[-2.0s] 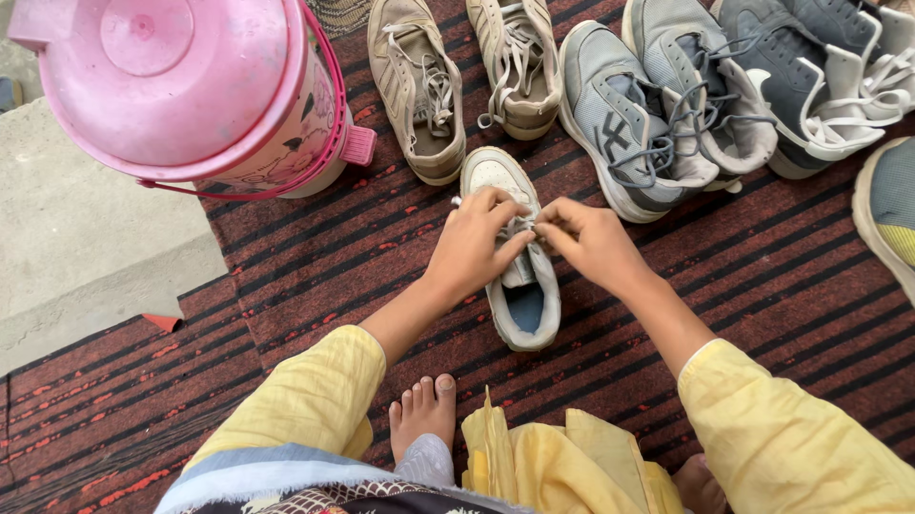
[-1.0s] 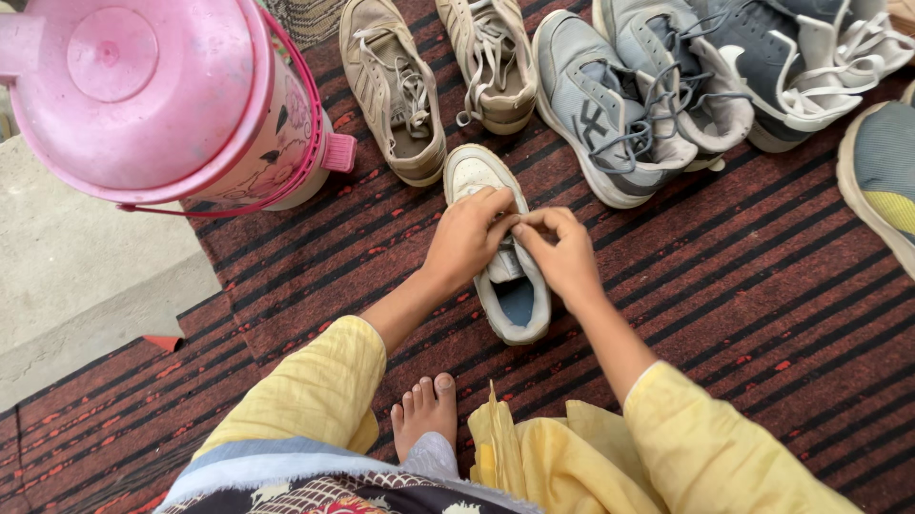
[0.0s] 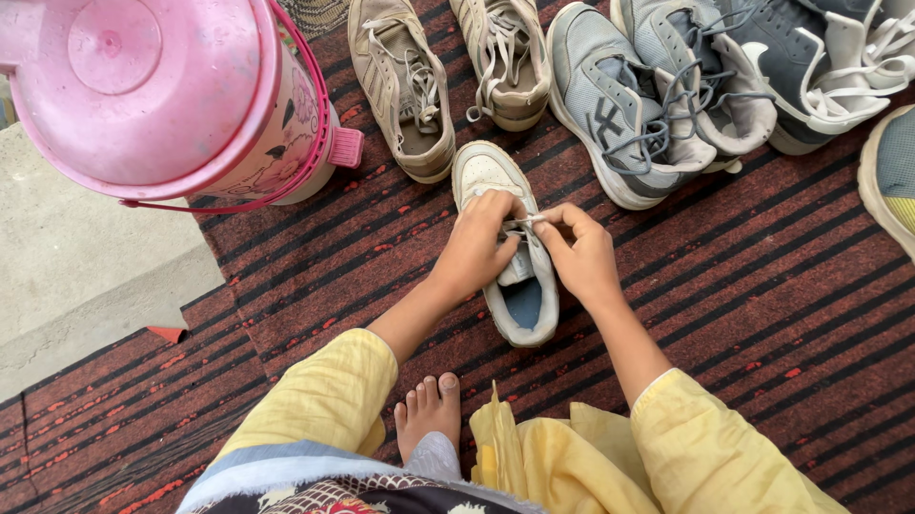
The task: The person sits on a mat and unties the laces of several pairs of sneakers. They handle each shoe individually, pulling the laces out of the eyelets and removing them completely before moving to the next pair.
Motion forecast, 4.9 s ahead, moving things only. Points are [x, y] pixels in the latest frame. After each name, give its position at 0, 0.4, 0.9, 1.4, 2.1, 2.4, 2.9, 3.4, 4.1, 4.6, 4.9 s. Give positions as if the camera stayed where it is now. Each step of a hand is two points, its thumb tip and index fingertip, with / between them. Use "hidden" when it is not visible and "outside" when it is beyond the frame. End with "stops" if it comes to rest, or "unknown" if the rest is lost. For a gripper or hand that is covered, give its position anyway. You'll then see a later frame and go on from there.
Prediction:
left hand: [515, 239]/[516, 217] [515, 242]/[516, 213] [502, 245]/[514, 216] [495, 244]/[515, 211] [533, 229]/[522, 223] [533, 223]/[525, 225] [542, 210]/[531, 206] [539, 205]/[524, 208] [511, 191]/[533, 151] [524, 231]/[508, 231] [533, 217]/[525, 232]
right hand: [539, 226]/[539, 223] [544, 205]/[543, 205] [534, 228]/[535, 224] [571, 194]/[563, 201] [532, 255]/[535, 230] [524, 254]/[533, 227] [533, 235]/[543, 221] [521, 249]/[532, 229] [517, 254]/[543, 232] [515, 256]/[536, 235] [522, 250]/[537, 235]

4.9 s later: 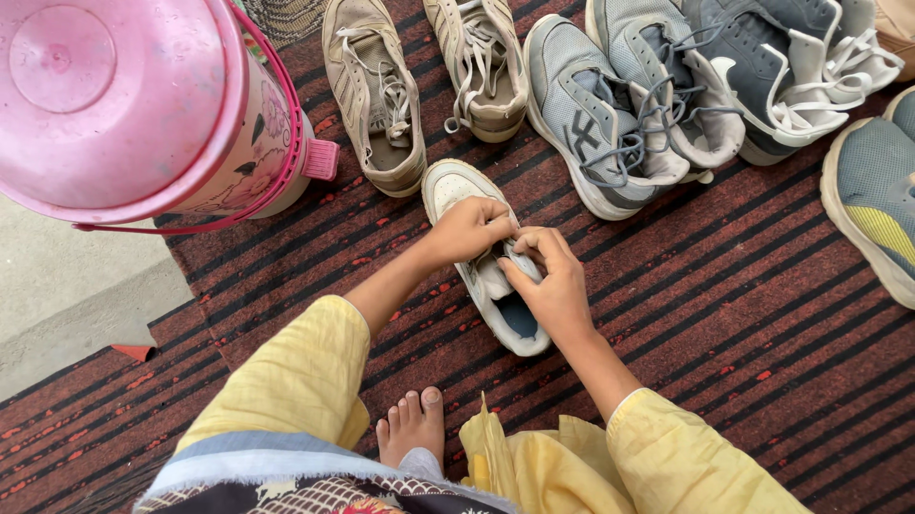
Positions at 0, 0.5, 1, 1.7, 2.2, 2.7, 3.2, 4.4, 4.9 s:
white shoelace: [500, 240] [479, 217] [483, 210] [480, 230] [476, 229] [480, 229] [477, 230] [472, 233] [469, 236]
left hand: [513, 227]/[505, 242] [480, 168]/[476, 192] [473, 195]/[467, 158] [466, 256]/[464, 264] [453, 251]/[458, 254] [471, 258]/[465, 273] [478, 269]/[461, 293] [465, 259]/[469, 271] [470, 263]/[465, 285]
right hand: [502, 262]/[517, 247] [502, 268]/[517, 258] [480, 236]/[483, 225] [468, 293]/[486, 272] [474, 280]/[482, 268] stops

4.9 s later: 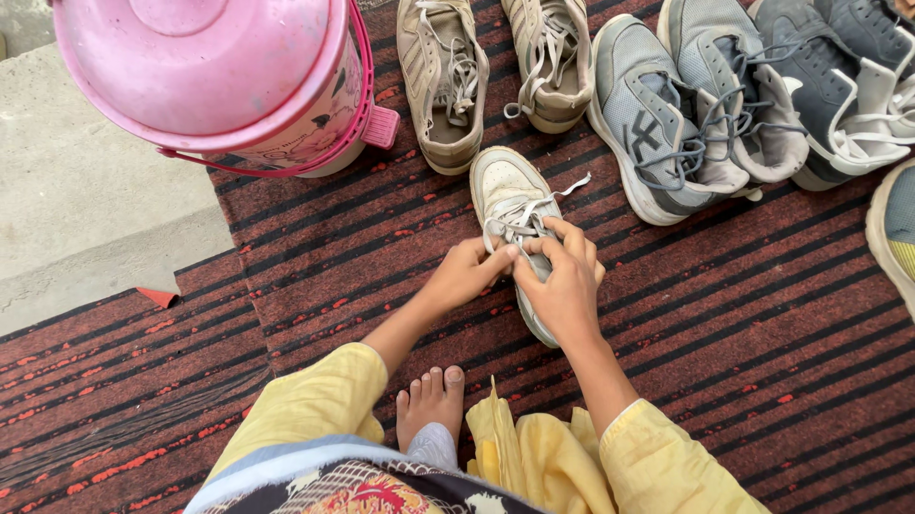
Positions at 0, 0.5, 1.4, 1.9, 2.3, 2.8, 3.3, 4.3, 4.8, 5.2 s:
white sneaker with blue insole: [523, 244] [523, 246] [520, 247] [538, 249] [546, 231] [543, 226] [527, 232] stops
white shoelace: [516, 223] [512, 226] [513, 210] [538, 217] [545, 214] [566, 202] [548, 206] [540, 210] [535, 203] [537, 200]
left hand: [513, 249]/[503, 270] [446, 246]/[433, 258] [535, 272]/[532, 256] [522, 201]/[533, 195] [529, 205]/[538, 198] [546, 209]/[547, 196] [541, 216]/[540, 210] [550, 221]/[533, 203] [540, 204]/[524, 225] [540, 201]/[520, 211]
right hand: [515, 261]/[525, 251] [517, 263]/[524, 250] [599, 199]/[574, 207] [555, 248]/[555, 223] [589, 268]/[584, 264] [563, 220]/[570, 216] [539, 250]/[564, 217] [546, 249]/[557, 219] [550, 246]/[558, 213] [549, 244]/[559, 211]

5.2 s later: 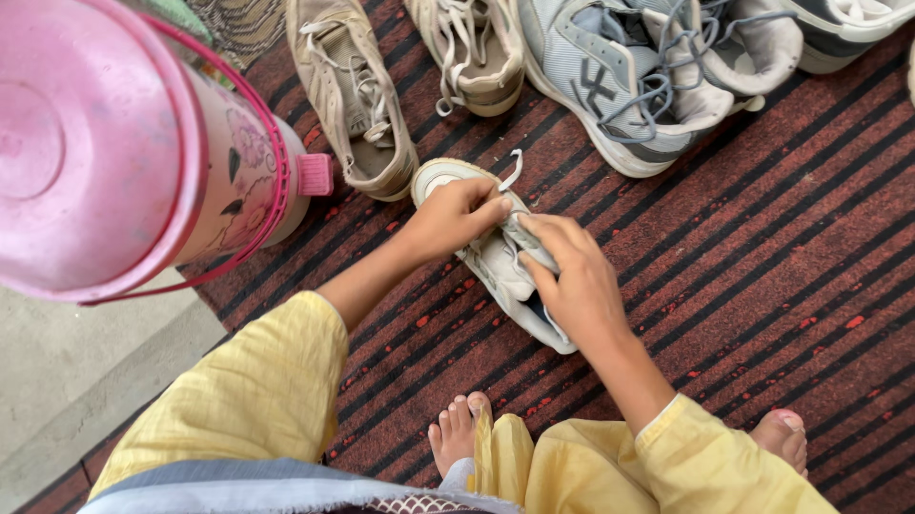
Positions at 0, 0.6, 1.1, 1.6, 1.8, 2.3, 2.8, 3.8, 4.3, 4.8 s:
white sneaker with blue insole: [496, 253] [529, 252] [518, 256] [503, 253] [502, 253] [499, 249] [501, 248] [500, 253] [500, 245] [495, 244]
white shoelace: [503, 204] [544, 224] [532, 230] [510, 200] [513, 203] [506, 203] [503, 186] [486, 218] [505, 204] [487, 206]
left hand: [506, 205]/[490, 220] [535, 189]/[535, 188] [532, 197]/[528, 194] [504, 187]/[508, 192] [513, 198]/[512, 199] [498, 181]/[503, 182] [509, 215]/[504, 203] [480, 187]/[468, 148] [510, 210]/[492, 217] [482, 178]/[483, 203]
right hand: [524, 258]/[525, 217] [562, 214]/[555, 203] [544, 227]/[542, 210] [523, 235]/[518, 209] [513, 239]/[520, 213] [514, 242]/[515, 230] [514, 239]/[524, 221] [509, 234]/[517, 217] [507, 232]/[526, 218] [505, 223]/[522, 214]

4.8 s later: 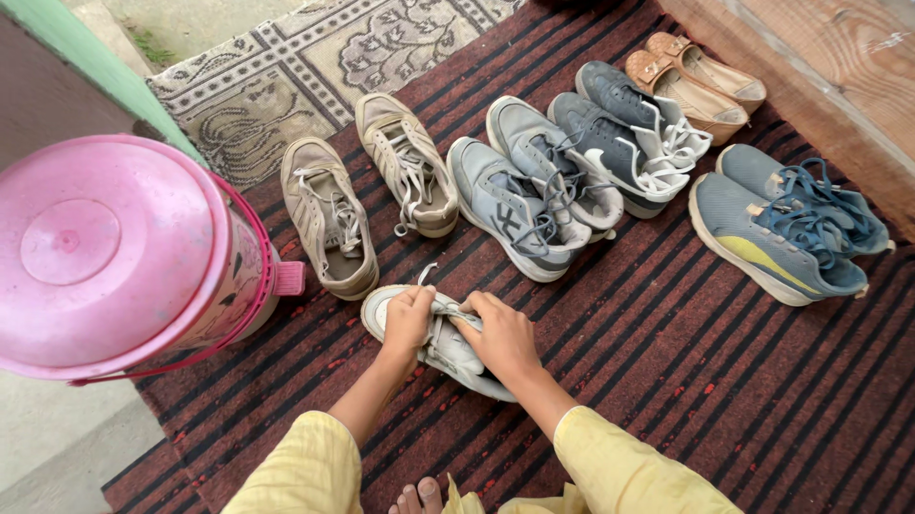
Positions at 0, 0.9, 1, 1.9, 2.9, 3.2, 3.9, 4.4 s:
white sneaker with blue insole: [445, 341] [446, 342] [448, 343] [449, 343] [467, 342] stops
white shoelace: [436, 311] [443, 309] [444, 308] [419, 289] [473, 304] [486, 316] [444, 316] [447, 320]
left hand: [432, 289]/[433, 309] [450, 296]/[443, 317] [446, 294]/[439, 318] [462, 304]/[448, 296] [479, 266]/[484, 284] [446, 312]/[427, 315] [448, 339]/[441, 342] [449, 338]/[445, 341]
right hand: [455, 319]/[467, 312] [458, 322]/[467, 312] [457, 322]/[467, 311] [459, 325]/[468, 315] [461, 298]/[467, 309] [565, 291]/[563, 281] [453, 330]/[443, 318] [458, 325]/[458, 316]

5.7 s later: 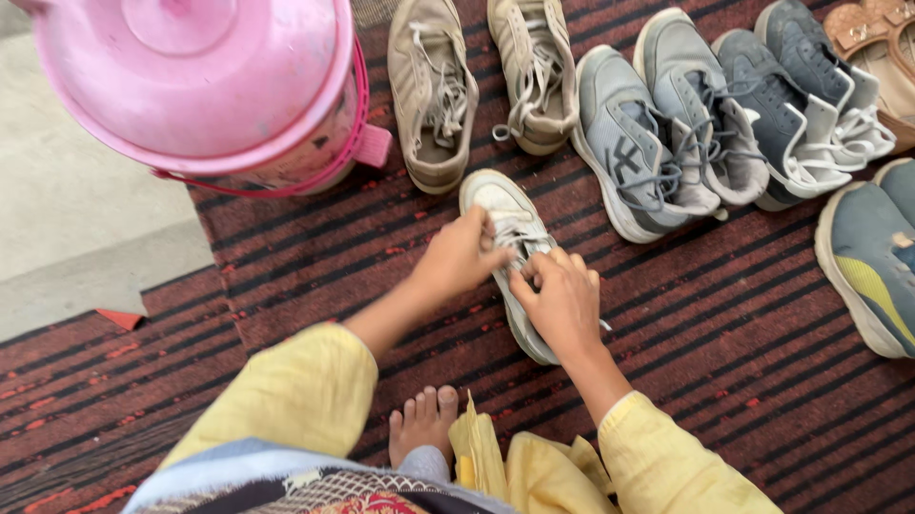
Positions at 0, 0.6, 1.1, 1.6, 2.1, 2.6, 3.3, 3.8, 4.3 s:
white sneaker with blue insole: [520, 264] [533, 273] [544, 264] stops
white shoelace: [515, 243] [525, 241] [538, 225] [530, 217] [535, 216] [531, 219] stops
left hand: [507, 254]/[486, 236] [515, 254]/[503, 266] [529, 228]/[508, 224] [516, 224]/[506, 232] [515, 219]/[500, 213] [516, 229]/[503, 235] [517, 216]/[486, 222] [494, 222]/[482, 219] [521, 228]/[498, 254]
right hand: [511, 274]/[527, 281] [515, 275]/[536, 279] [515, 247]/[531, 260] [519, 253]/[537, 259] [527, 248]/[533, 255] stops

